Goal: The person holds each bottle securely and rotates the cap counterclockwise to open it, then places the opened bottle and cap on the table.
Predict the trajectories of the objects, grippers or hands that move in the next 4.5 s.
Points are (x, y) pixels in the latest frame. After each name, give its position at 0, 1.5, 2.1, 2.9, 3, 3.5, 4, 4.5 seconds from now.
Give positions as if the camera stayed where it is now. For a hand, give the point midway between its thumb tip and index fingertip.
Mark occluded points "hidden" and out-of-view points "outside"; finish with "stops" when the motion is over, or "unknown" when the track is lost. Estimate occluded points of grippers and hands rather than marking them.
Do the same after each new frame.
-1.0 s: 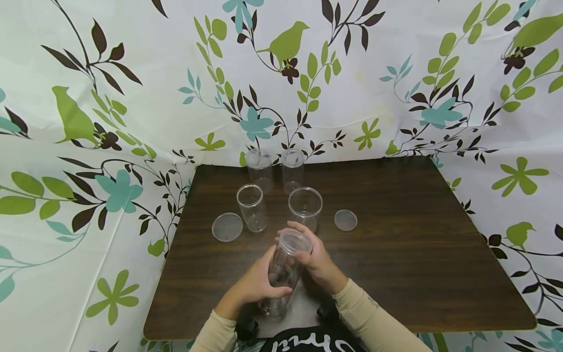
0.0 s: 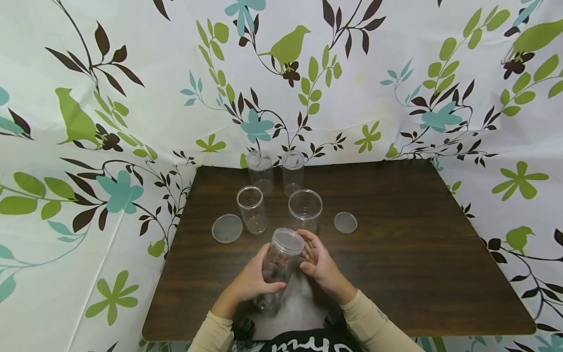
right hand: (297, 248) (308, 245) (302, 244) (298, 244) (295, 243) (285, 250) (295, 243) (288, 250)

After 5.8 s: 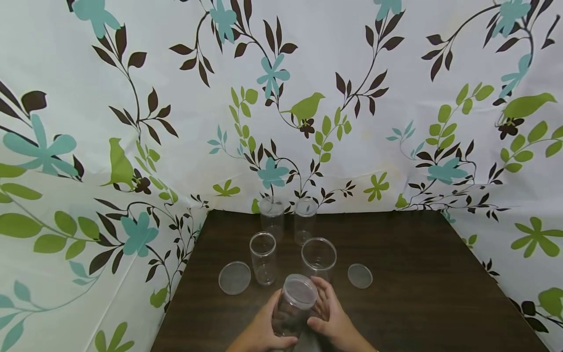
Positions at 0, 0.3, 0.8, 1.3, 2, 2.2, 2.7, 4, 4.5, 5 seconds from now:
clear plastic jar: (291, 318) (292, 317) (297, 327) (299, 331) (294, 330) (297, 334) (296, 334) (298, 324) (286, 317) (286, 318)
round translucent screw lid: (300, 290) (300, 292) (308, 307) (308, 308) (303, 307) (307, 311) (307, 308) (309, 299) (294, 288) (293, 289)
left hand: (293, 319) (294, 320) (299, 334) (298, 337) (294, 333) (299, 337) (299, 332) (302, 324) (289, 313) (289, 314)
right hand: (309, 300) (305, 301) (301, 307) (316, 310) (305, 313) (303, 312) (310, 299) (305, 300) (311, 303) (304, 303)

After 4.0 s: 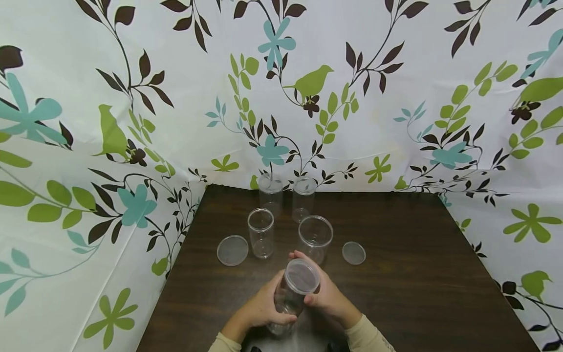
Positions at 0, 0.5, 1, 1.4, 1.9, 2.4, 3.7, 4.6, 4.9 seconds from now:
clear plastic jar: (290, 298) (280, 292) (279, 293) (292, 300) (284, 296) (275, 289) (279, 292) (269, 285) (263, 280)
round translucent screw lid: (303, 276) (288, 265) (287, 267) (303, 279) (295, 270) (284, 262) (321, 258) (337, 275) (340, 277)
left hand: (295, 299) (283, 288) (282, 289) (295, 301) (287, 292) (277, 285) (283, 289) (272, 282) (266, 278)
right hand: (298, 277) (304, 280) (297, 279) (297, 279) (307, 272) (301, 283) (321, 262) (329, 280) (334, 282)

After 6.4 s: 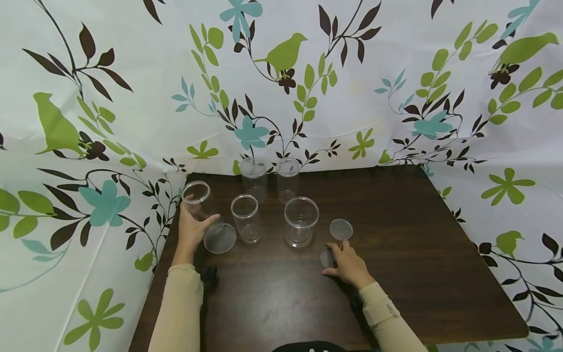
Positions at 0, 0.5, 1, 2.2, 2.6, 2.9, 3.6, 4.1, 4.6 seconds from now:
clear plastic jar: (201, 205) (215, 196) stops
clear plastic jar: (289, 182) (289, 182) (289, 182) (289, 182) (289, 182) (289, 182) (287, 182) (305, 179) (326, 185)
round translucent screw lid: (289, 167) (289, 167) (289, 167) (289, 167) (289, 167) (289, 167) (287, 167) (307, 164) (331, 169)
left hand: (199, 206) (212, 194) (214, 196) (216, 198) (215, 198) (213, 199) (215, 200) (214, 202) (209, 207)
right hand: (324, 262) (323, 262) (323, 261) (336, 236) (326, 198) (309, 188) (287, 179) (301, 180) (322, 186)

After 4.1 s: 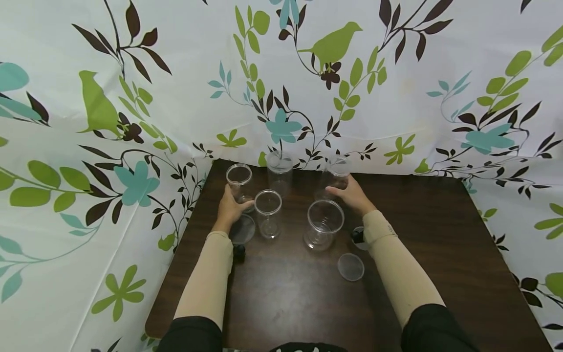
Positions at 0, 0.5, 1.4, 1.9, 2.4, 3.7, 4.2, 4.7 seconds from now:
clear plastic jar: (333, 180) (356, 190) (373, 239) (330, 272) (318, 288) (311, 280) (312, 290) (308, 280)
round translucent screw lid: (339, 165) (364, 174) (375, 210) (320, 252) (305, 269) (305, 264) (306, 271) (306, 259)
left hand: (238, 193) (233, 198) (230, 225) (304, 258) (313, 273) (313, 266) (313, 277) (312, 262)
right hand: (330, 181) (352, 191) (374, 236) (326, 270) (310, 286) (305, 278) (308, 290) (303, 279)

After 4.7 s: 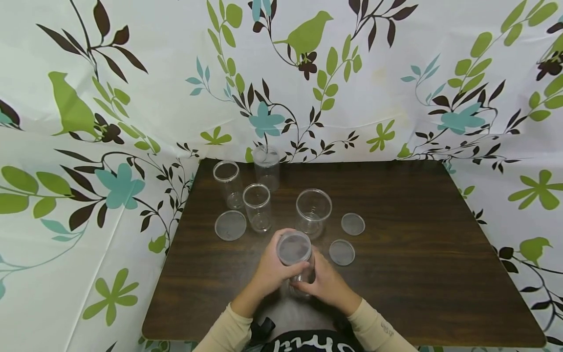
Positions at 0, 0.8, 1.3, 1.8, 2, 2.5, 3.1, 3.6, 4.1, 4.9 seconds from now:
round translucent screw lid: (294, 247) (304, 242) (297, 253) (297, 243) (297, 242) (309, 242) (303, 251) (305, 245) (309, 248) (305, 254)
left hand: (300, 250) (293, 245) (300, 257) (301, 245) (300, 246) (288, 247) (298, 253) (304, 251) (292, 251) (300, 256)

